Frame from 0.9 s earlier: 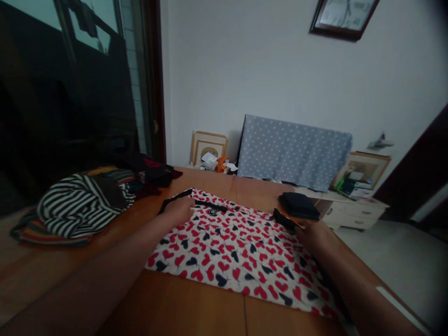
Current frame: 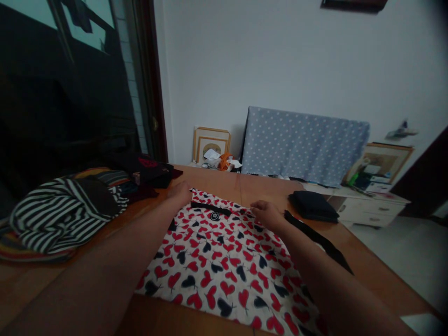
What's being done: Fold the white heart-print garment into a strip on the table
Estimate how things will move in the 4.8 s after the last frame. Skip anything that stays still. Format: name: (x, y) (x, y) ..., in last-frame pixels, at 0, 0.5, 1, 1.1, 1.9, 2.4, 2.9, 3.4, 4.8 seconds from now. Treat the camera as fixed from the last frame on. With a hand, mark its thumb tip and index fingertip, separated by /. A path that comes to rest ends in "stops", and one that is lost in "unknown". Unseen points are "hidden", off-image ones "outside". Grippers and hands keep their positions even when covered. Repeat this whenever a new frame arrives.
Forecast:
left hand: (191, 194)/(191, 189) (192, 195)/(193, 193) (202, 192)/(204, 193) (202, 186)/(205, 188) (193, 202)/(190, 203) (202, 205)/(202, 204) (202, 206)/(202, 204) (202, 206)/(202, 204) (199, 201)/(202, 195)
right hand: (253, 210)/(250, 209) (233, 206)/(234, 208) (235, 193)/(235, 194) (237, 194)/(236, 193) (242, 206)/(242, 205) (294, 205)/(295, 203) (309, 215)/(308, 220) (301, 211)/(304, 212) (318, 221)/(320, 216)

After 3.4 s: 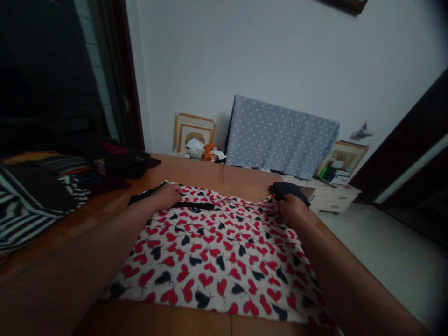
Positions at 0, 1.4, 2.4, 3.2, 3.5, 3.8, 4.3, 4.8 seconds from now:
white heart-print garment: (217, 247) (218, 249) (217, 247) (225, 247) (228, 248) (225, 248) (219, 252) (205, 270)
left hand: (181, 198)/(182, 197) (178, 193)/(182, 187) (179, 192)/(181, 186) (182, 201)/(184, 203) (183, 193)/(184, 195) (184, 191)/(185, 193) (184, 195)/(183, 196) (150, 221)/(156, 217)
right hand: (279, 202)/(281, 202) (293, 211)/(295, 206) (287, 212)/(288, 205) (288, 209)/(287, 210) (287, 209)/(288, 206) (234, 213)/(234, 204) (208, 203)/(207, 200) (206, 221)/(203, 218)

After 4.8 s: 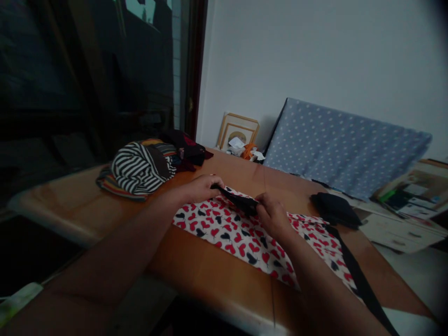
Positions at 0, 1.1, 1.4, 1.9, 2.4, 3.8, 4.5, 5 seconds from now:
left hand: (221, 194)/(223, 193) (209, 188)/(214, 182) (208, 188)/(214, 180) (203, 182)/(204, 181) (189, 208)/(193, 207) (181, 210)/(177, 213) (252, 225)/(252, 227) (254, 229)/(253, 232)
right hand: (259, 205)/(255, 202) (279, 218)/(276, 218) (277, 209)/(276, 211) (280, 217)/(279, 217) (275, 254)/(271, 252) (277, 274)/(272, 268) (313, 261)/(303, 253) unknown

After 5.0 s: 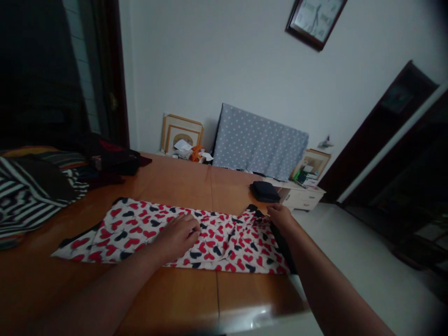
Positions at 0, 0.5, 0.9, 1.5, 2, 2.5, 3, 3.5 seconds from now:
white heart-print garment: (199, 238) (201, 233) (201, 235) (202, 248) (212, 258) (215, 255) (211, 249) (206, 244)
left hand: (198, 232)/(197, 236) (198, 232)/(197, 235) (198, 232)/(198, 235) (200, 232)/(199, 233) (221, 258)/(217, 260) (217, 253)/(211, 257) (206, 238)/(203, 223) (207, 245)/(203, 223)

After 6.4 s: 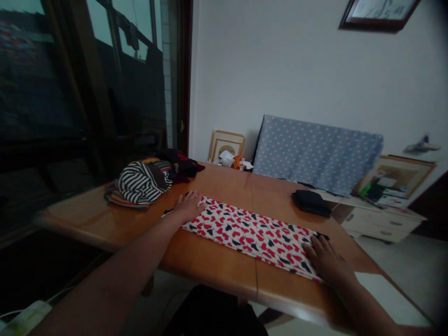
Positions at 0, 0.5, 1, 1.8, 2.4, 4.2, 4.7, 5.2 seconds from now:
white heart-print garment: (246, 232) (245, 230) (245, 230) (245, 230) (245, 230) (245, 247) (244, 257) (244, 255)
left hand: (207, 204)/(201, 195) (204, 205)/(200, 198) (255, 246)/(261, 242) (259, 268)/(261, 252) (260, 272)/(263, 255) (182, 231)/(178, 234) (172, 238)/(172, 238) (180, 209)/(178, 212)

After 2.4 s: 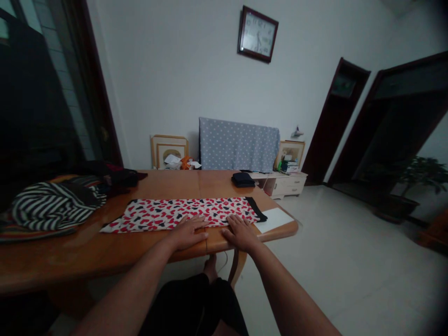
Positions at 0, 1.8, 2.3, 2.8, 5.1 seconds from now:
white heart-print garment: (190, 212) (191, 222) (190, 228) (190, 227) (192, 222)
left hand: (207, 236)/(210, 226) (129, 236)/(125, 241) (118, 245)/(118, 246) (121, 215)/(119, 220) (162, 195)/(163, 196)
right hand: (223, 231)/(227, 219) (258, 227)/(256, 224) (259, 223)/(260, 227) (257, 203)/(258, 205) unknown

